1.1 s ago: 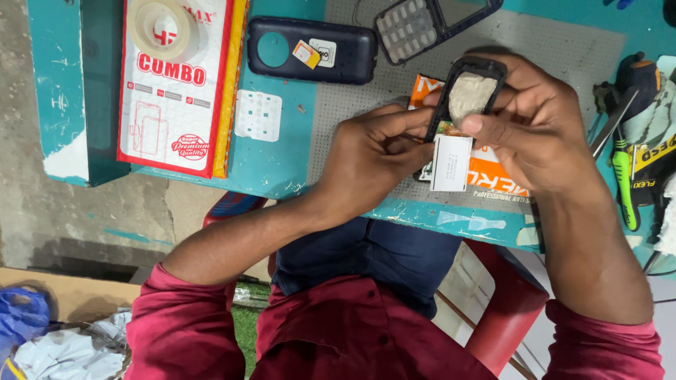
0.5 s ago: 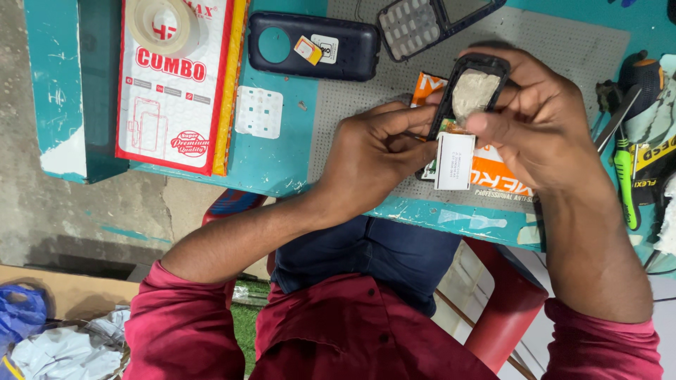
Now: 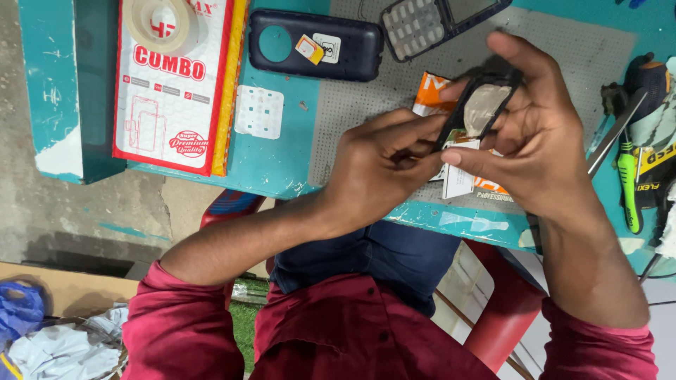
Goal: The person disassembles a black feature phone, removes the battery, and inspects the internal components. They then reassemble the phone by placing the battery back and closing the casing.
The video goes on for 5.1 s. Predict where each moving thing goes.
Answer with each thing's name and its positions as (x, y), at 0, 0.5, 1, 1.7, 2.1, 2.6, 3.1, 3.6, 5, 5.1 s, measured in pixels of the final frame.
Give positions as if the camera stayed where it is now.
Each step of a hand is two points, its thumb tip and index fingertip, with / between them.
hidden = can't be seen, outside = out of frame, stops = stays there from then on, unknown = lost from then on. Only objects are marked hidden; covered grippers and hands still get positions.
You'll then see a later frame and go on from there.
right hand: (447, 155)/(496, 33) (449, 158)/(500, 38) (448, 160)/(499, 42) (461, 143)/(487, 50) (462, 142)/(479, 70) (457, 140)/(471, 78) (472, 132)/(471, 65) (464, 132)/(466, 72) (498, 116)/(533, 51) (487, 117)/(527, 57)

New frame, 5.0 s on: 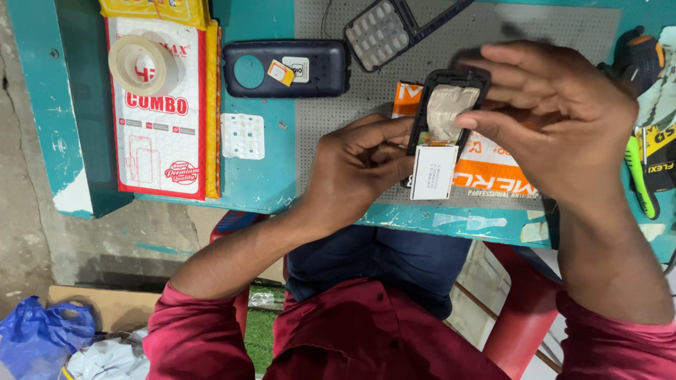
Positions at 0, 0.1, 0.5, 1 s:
right hand: (464, 114)/(486, 48) (451, 117)/(476, 56) (443, 111)/(449, 88) (442, 104)/(456, 90)

